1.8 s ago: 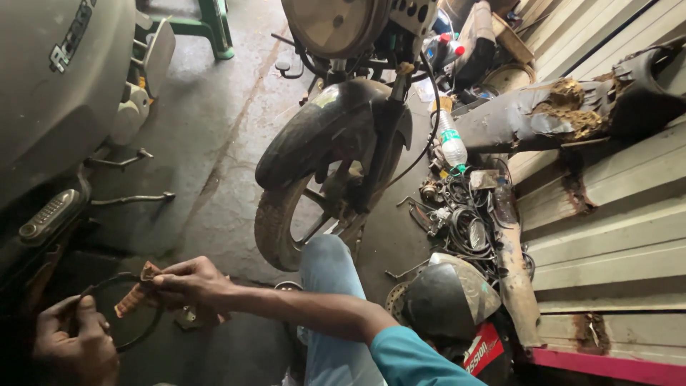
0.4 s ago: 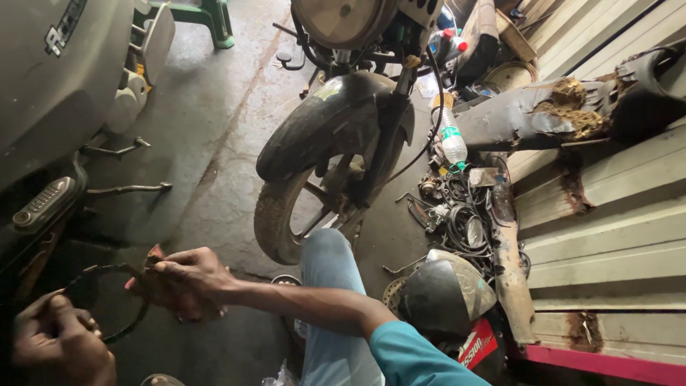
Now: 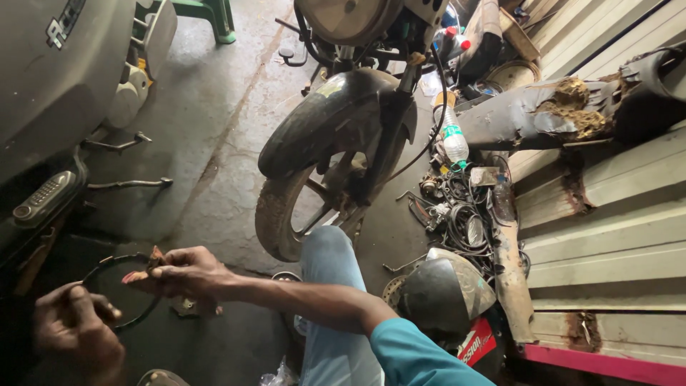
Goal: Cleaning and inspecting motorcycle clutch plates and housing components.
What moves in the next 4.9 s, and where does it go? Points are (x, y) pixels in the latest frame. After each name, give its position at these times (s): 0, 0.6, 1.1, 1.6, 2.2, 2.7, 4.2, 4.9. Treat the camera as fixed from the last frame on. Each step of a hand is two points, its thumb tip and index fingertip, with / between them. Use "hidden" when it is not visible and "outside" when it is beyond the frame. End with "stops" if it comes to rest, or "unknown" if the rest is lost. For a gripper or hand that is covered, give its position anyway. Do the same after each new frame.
dark clutch friction plate ring: (118, 293) (131, 305) (130, 281) (128, 277) (137, 288) (123, 282) (141, 279) (131, 279)
reddish-brown sandpaper piece: (161, 279) (172, 269) (162, 266) (174, 286) (141, 251) (180, 274) (169, 245) (184, 269)
left hand: (70, 293)/(80, 294) (97, 283)/(101, 285) (81, 271)/(94, 266) (77, 270)/(90, 265) (118, 261)/(123, 260) (82, 270)/(90, 267) (113, 258)/(119, 252) (87, 267)/(95, 258)
right hand: (157, 270)/(151, 276) (174, 249)/(169, 255) (164, 247)/(170, 259) (167, 234)/(167, 246) (150, 257)/(146, 251) (166, 253)/(168, 254) (157, 241)/(154, 232) (176, 224)/(169, 223)

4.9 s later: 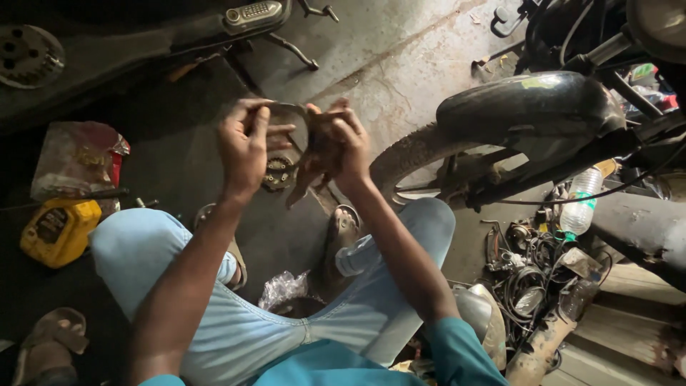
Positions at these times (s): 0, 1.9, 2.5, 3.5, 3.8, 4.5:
dark clutch friction plate ring: (277, 139) (255, 143) (227, 136) (224, 136) (257, 139) (284, 158)
reddish-brown sandpaper piece: (311, 163) (286, 129) (296, 128) (295, 171) (298, 164) (312, 157)
right hand: (335, 123)/(330, 117) (292, 144)/(288, 134) (302, 137)/(293, 133) (302, 143)/(290, 132) (303, 153)/(291, 139) (308, 156)/(313, 157)

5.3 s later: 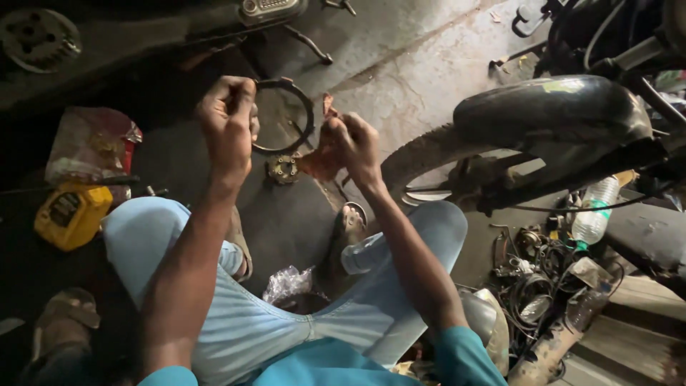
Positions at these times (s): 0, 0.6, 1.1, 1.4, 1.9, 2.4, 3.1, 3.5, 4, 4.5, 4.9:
dark clutch friction plate ring: (277, 116) (290, 155) (304, 158) (305, 146) (282, 135) (303, 152) (277, 120) (294, 128) (298, 141) (282, 112) (303, 117)
reddish-brown sandpaper piece: (320, 154) (318, 153) (328, 113) (326, 141) (327, 151) (321, 170) (326, 176) (315, 180) (319, 182) (319, 174) (307, 176)
left hand: (257, 86)/(260, 96) (301, 126)/(304, 115) (308, 121)/(305, 121) (301, 114)/(299, 118) (271, 98)/(272, 101) (300, 116)/(297, 116) (248, 88)/(254, 93) (262, 100)/(266, 104) (295, 109)/(292, 102) (258, 90)/(265, 91) (278, 99)/(275, 90)
right hand: (330, 124)/(329, 124) (318, 139)/(329, 143) (328, 129)/(332, 123) (331, 130)/(337, 124) (335, 130)/(344, 113) (324, 131)/(330, 121) (347, 122)/(348, 123) (326, 138)/(326, 147) (333, 145)/(335, 151) (340, 129)/(329, 130) (337, 131)/(335, 138)

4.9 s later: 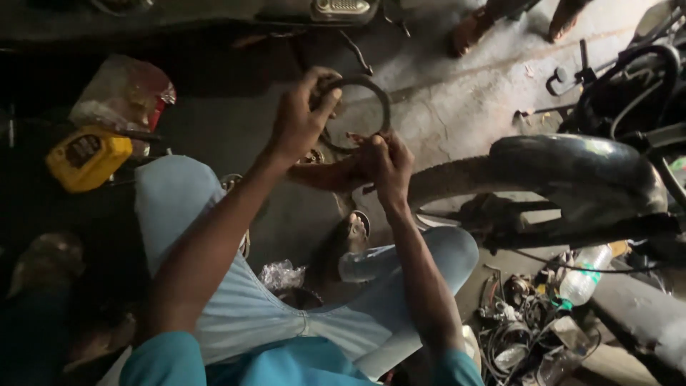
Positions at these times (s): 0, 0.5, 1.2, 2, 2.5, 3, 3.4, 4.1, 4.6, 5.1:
dark clutch friction plate ring: (353, 115) (344, 95) (206, 16) outside hidden hidden hidden hidden hidden hidden
reddish-brown sandpaper piece: (338, 172) (355, 172) (364, 164) (350, 173) (341, 165) (365, 153) (359, 150) (364, 142) (359, 133) (359, 152)
left hand: (339, 92)/(338, 83) (310, 72)/(315, 77) (198, 9)/(185, 3) outside unknown
right hand: (378, 137)/(373, 143) (372, 138)/(367, 141) (382, 128)/(374, 147) (365, 147)/(364, 162) (370, 137)/(366, 151) (363, 136)/(369, 146) (358, 142)/(372, 152) (359, 146)/(375, 151) (359, 142)/(374, 149) (363, 140)/(376, 150)

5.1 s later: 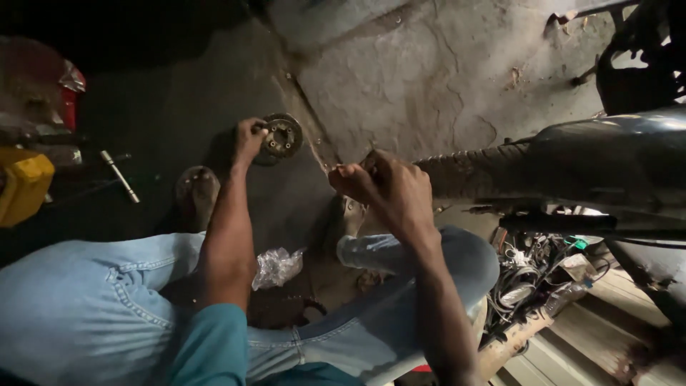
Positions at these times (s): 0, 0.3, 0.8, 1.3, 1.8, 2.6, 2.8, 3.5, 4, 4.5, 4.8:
reddish-brown sandpaper piece: (348, 179) (366, 179) (370, 141) (354, 192) (345, 197) (353, 186) (351, 193) (356, 182) (367, 196) (348, 202) (369, 212)
steel clutch plate with inner teeth: (274, 139) (286, 141) (344, 169) (342, 176) (342, 182) (357, 165) (351, 190) (354, 171) (361, 173) (361, 194) (351, 173)
left hand: (267, 130)/(266, 123) (275, 123)/(275, 116) (338, 129)/(340, 123) (336, 120)/(332, 129) (350, 122)/(350, 110) (334, 111)/(332, 130) (375, 144)/(375, 134) (354, 112)/(362, 109) (318, 141)/(383, 104) (292, 124)/(359, 93) (281, 107)/(359, 74)
right hand: (351, 167)/(370, 171) (394, 149)/(389, 147) (378, 148)/(382, 127) (371, 159)/(363, 153) (373, 163)/(365, 159) (388, 163)/(377, 155) (386, 165)/(380, 162) (383, 160)/(375, 154) (392, 157)/(379, 163) (371, 177)/(359, 180) (413, 174)/(398, 169)

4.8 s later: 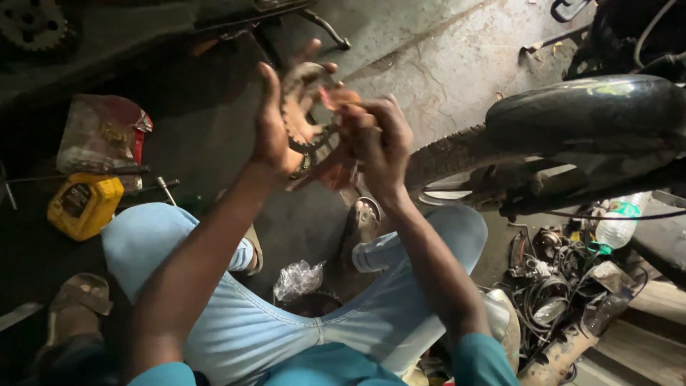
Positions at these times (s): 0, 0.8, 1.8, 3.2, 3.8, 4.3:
reddish-brown sandpaper piece: (338, 150) (333, 159) (376, 110) (337, 115) (348, 134) (338, 148)
steel clutch plate with inner teeth: (312, 107) (330, 126) (327, 115) (296, 98) (286, 86) (312, 93)
left hand: (256, 66)/(317, 48) (299, 82)/(353, 93) (285, 69)/(344, 69) (258, 58)/(301, 43) (233, 52)/(280, 30) (256, 65)/(282, 39)
right hand: (364, 110)/(355, 112) (349, 73)/(352, 66) (309, 105)/(311, 91) (336, 108)/(338, 95) (302, 140)/(298, 127) (352, 101)/(355, 96)

